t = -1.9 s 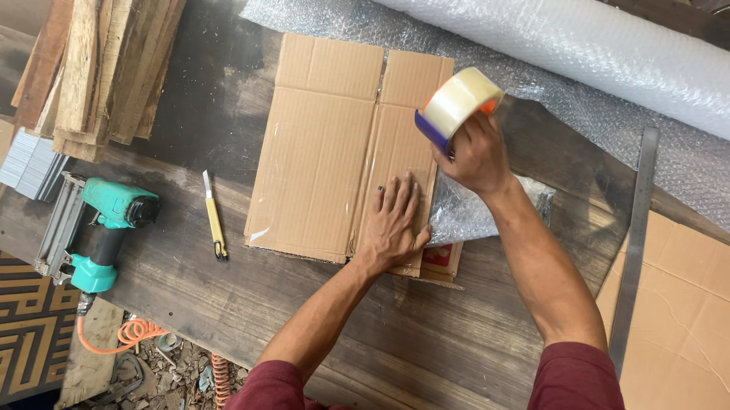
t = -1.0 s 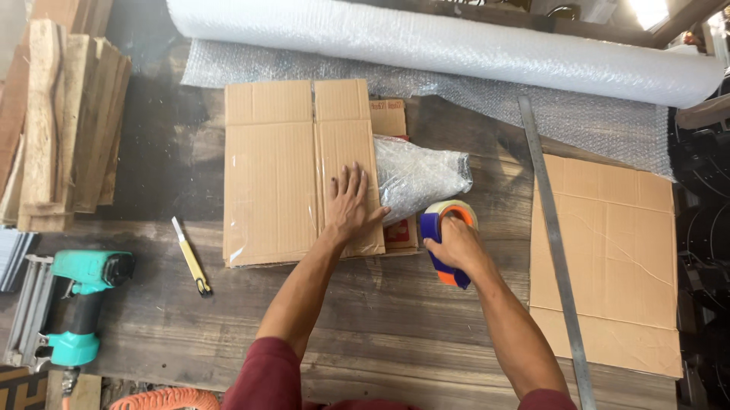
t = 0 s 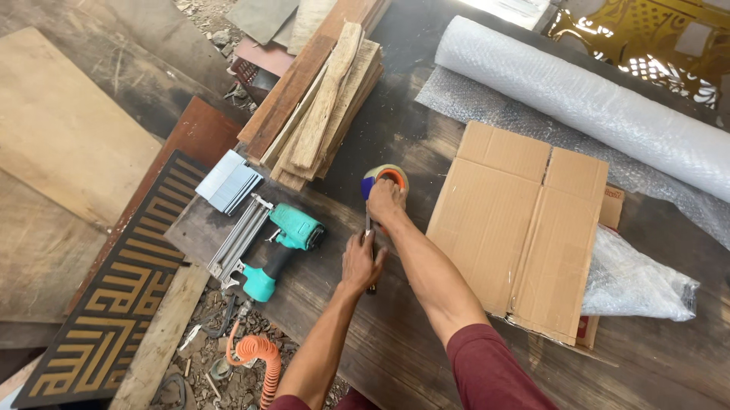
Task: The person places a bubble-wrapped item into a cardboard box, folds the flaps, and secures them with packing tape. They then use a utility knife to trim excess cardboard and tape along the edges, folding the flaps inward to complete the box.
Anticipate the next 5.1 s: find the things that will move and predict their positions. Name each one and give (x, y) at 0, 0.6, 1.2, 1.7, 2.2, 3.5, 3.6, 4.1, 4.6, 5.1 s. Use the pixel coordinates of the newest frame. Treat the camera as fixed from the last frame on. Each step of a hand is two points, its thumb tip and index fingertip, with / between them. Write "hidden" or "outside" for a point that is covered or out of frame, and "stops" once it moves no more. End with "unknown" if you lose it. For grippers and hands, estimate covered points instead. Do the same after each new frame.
cardboard box: (519, 228) (516, 225) (515, 226) (517, 241) (548, 284) (554, 295) (555, 295) (557, 291) (562, 294) (562, 294)
yellow utility knife: (370, 241) (370, 241) (370, 241) (370, 241) (370, 241) (370, 241) (370, 241) (370, 241) (365, 248) (382, 275)
bubble-wrapped item: (633, 279) (633, 279) (637, 281) (641, 255) (623, 210) (594, 204) stops
left hand: (387, 250)/(374, 231) (450, 203)/(445, 184) (513, 201)/(516, 147) (509, 213)/(494, 167) (512, 274)/(464, 236) (460, 305)/(450, 294) (441, 301)/(438, 294) (437, 318)/(423, 305) (388, 280)/(381, 267) (390, 293)/(383, 287)
right hand: (368, 201)/(381, 188) (457, 219)/(489, 192) (460, 309)/(507, 255) (506, 347)/(516, 275) (598, 375)/(578, 313) (455, 336)/(476, 289) (454, 337)/(474, 289) (453, 335)/(478, 289) (452, 335)/(485, 293) (388, 309)/(399, 281)

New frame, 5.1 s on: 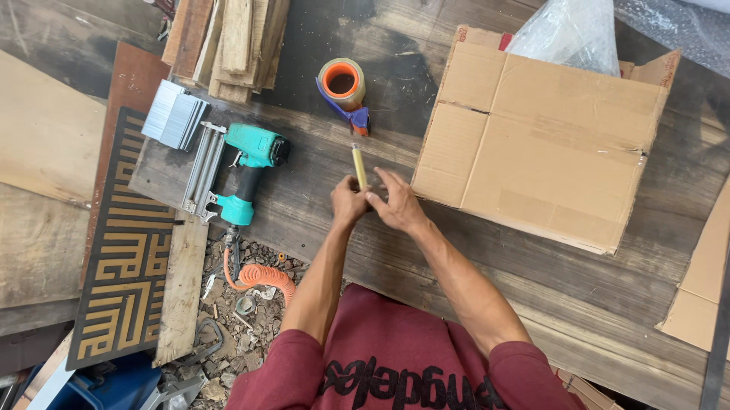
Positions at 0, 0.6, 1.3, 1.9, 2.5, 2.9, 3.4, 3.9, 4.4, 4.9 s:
cardboard box: (542, 142) (542, 142) (542, 142) (538, 144) (524, 156) (538, 139) (575, 145) (577, 139) (574, 123) (553, 119)
yellow utility knife: (360, 173) (416, 222) (446, 256) (534, 246) (602, 235) (648, 209) (634, 294) (596, 300) (590, 247) (594, 232)
bubble-wrapped item: (568, 33) (568, 33) (560, 45) (552, 55) (493, 49) (455, 56) (452, 66) stops
left hand: (371, 187)/(363, 184) (397, 225)/(391, 208) (417, 197)/(410, 191) (438, 171)/(427, 165) (471, 235)/(467, 238) (535, 230)/(521, 228) (613, 246)/(590, 231) (614, 201)/(623, 170) (567, 213)/(601, 180) (549, 207)/(589, 181)
right hand: (367, 197)/(373, 169) (412, 222)/(409, 210) (438, 256)/(441, 245) (521, 228)/(517, 238) (571, 213)/(580, 223) (613, 190)/(609, 192) (584, 287)/(587, 274) (549, 291)/(553, 280) (547, 246)/(564, 237) (556, 238)/(572, 230)

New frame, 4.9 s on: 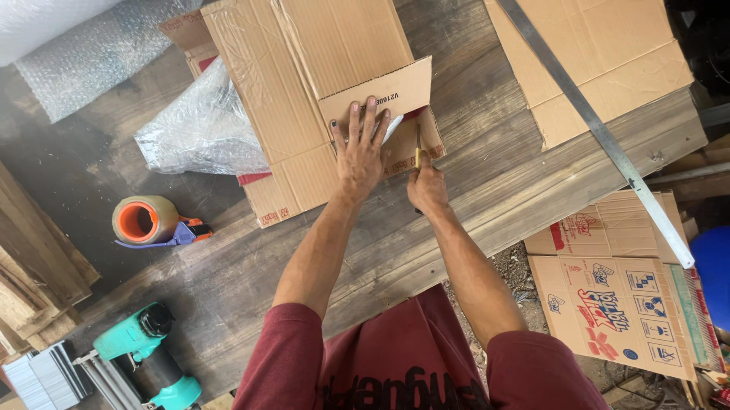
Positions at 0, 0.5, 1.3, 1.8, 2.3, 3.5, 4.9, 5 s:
cardboard box: (319, 93) (322, 90) (322, 90) (320, 93) (319, 92) (339, 75) stops
yellow utility knife: (417, 162) (421, 157) (422, 155) (429, 162) (438, 179) (467, 137) (472, 95) (472, 95)
left hand: (388, 154)/(389, 113) (377, 154)/(386, 116) (372, 155)/(385, 119) (371, 153)/(385, 117) (370, 154)/(385, 116) (416, 179)/(394, 134) (435, 153)/(412, 143) (440, 147)/(419, 141)
right hand: (413, 174)/(420, 154) (414, 172)/(419, 153) (418, 166)/(421, 148) (423, 173)/(427, 155) (434, 189)/(438, 171) (444, 154)/(440, 151) (442, 151)/(438, 108) (441, 148)/(435, 106)

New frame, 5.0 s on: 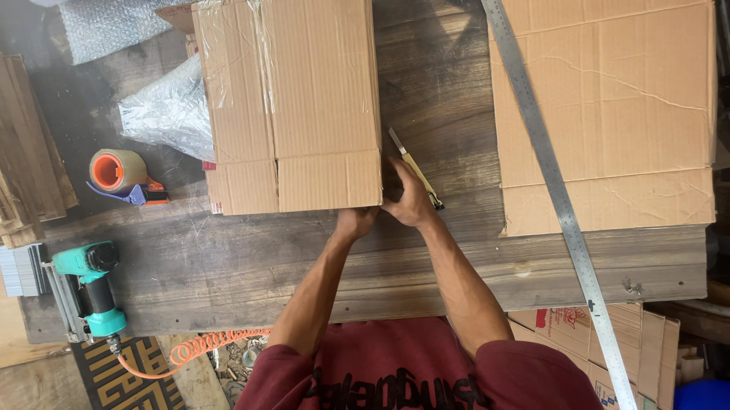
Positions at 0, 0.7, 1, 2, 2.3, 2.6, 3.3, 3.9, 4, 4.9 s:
left hand: (381, 197)/(364, 183) (386, 183)/(378, 179) (377, 179)/(372, 167) (398, 215)/(401, 203) (411, 211)/(408, 197) (408, 225)/(396, 207) (369, 182)/(362, 155) (419, 219)/(412, 208) (412, 209)/(409, 197) (388, 154)/(388, 155)
right hand: (375, 199)/(384, 156) (378, 191)/(379, 154) (382, 178)/(380, 152) (368, 211)/(379, 151) (372, 203)/(370, 168) (363, 206)/(366, 155) (377, 219)/(382, 157) (408, 178)/(393, 162) (402, 177)/(391, 163) (399, 173)/(395, 152)

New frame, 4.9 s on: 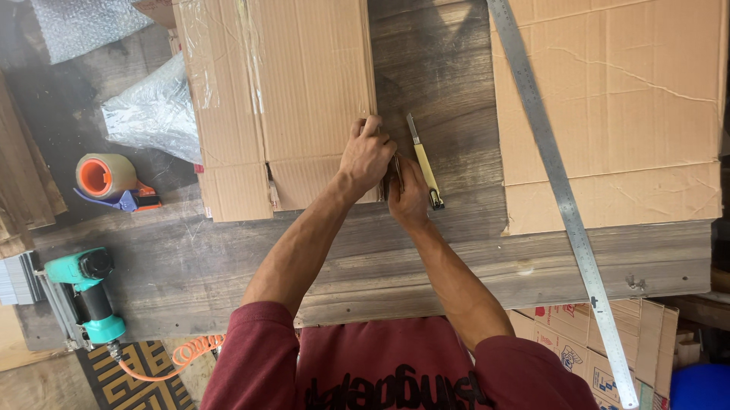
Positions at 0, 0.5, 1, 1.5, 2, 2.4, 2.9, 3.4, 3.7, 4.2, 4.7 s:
left hand: (386, 153)/(387, 154) (387, 153)/(387, 155) (382, 158)/(384, 161) (378, 188)/(378, 153) (378, 179)/(378, 153) (373, 165)/(376, 161) (378, 159)/(375, 152) (371, 158)/(377, 155) (373, 158)/(375, 156) (371, 162)/(373, 162) (367, 164)/(368, 164)
right hand: (398, 174)/(394, 152) (400, 175)/(391, 156) (385, 207)/(388, 161) (379, 206)/(377, 159) (371, 197)/(378, 158) (376, 178)/(378, 158) (378, 169)/(379, 162) (379, 169)/(382, 162) (378, 169)/(380, 161) (382, 163)/(384, 164) (376, 163)/(377, 166)

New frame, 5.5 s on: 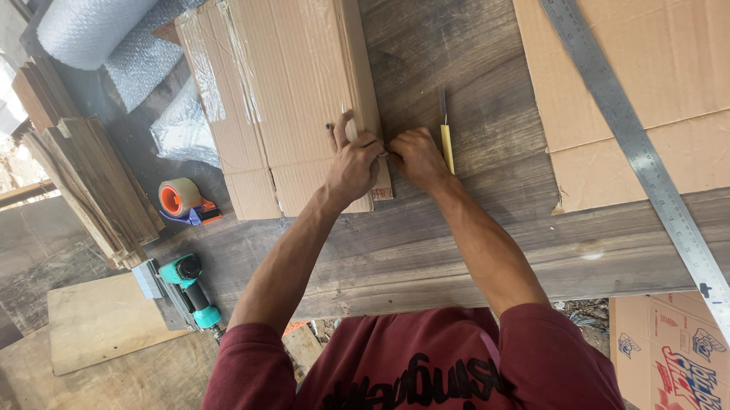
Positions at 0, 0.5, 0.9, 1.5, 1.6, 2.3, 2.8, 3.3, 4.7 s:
cardboard box: (283, 107) (282, 113) (277, 110) (274, 115) (272, 113) (259, 113) (256, 118) (271, 113) (285, 109)
left hand: (375, 162)/(381, 154) (378, 170)/(380, 141) (379, 211)/(358, 148) (355, 220)/(330, 163) (353, 218)/(332, 161) (342, 220)/(339, 161) (342, 214)/(343, 160) (337, 199)/(335, 164) (301, 187)/(297, 169)
right hand: (391, 150)/(390, 153) (386, 156)/(386, 152) (371, 167)/(376, 145) (367, 167)/(379, 154) (363, 186)/(374, 178) (341, 193)/(351, 176) (336, 196)/(346, 180) (355, 192)/(357, 176) (320, 196)/(324, 178)

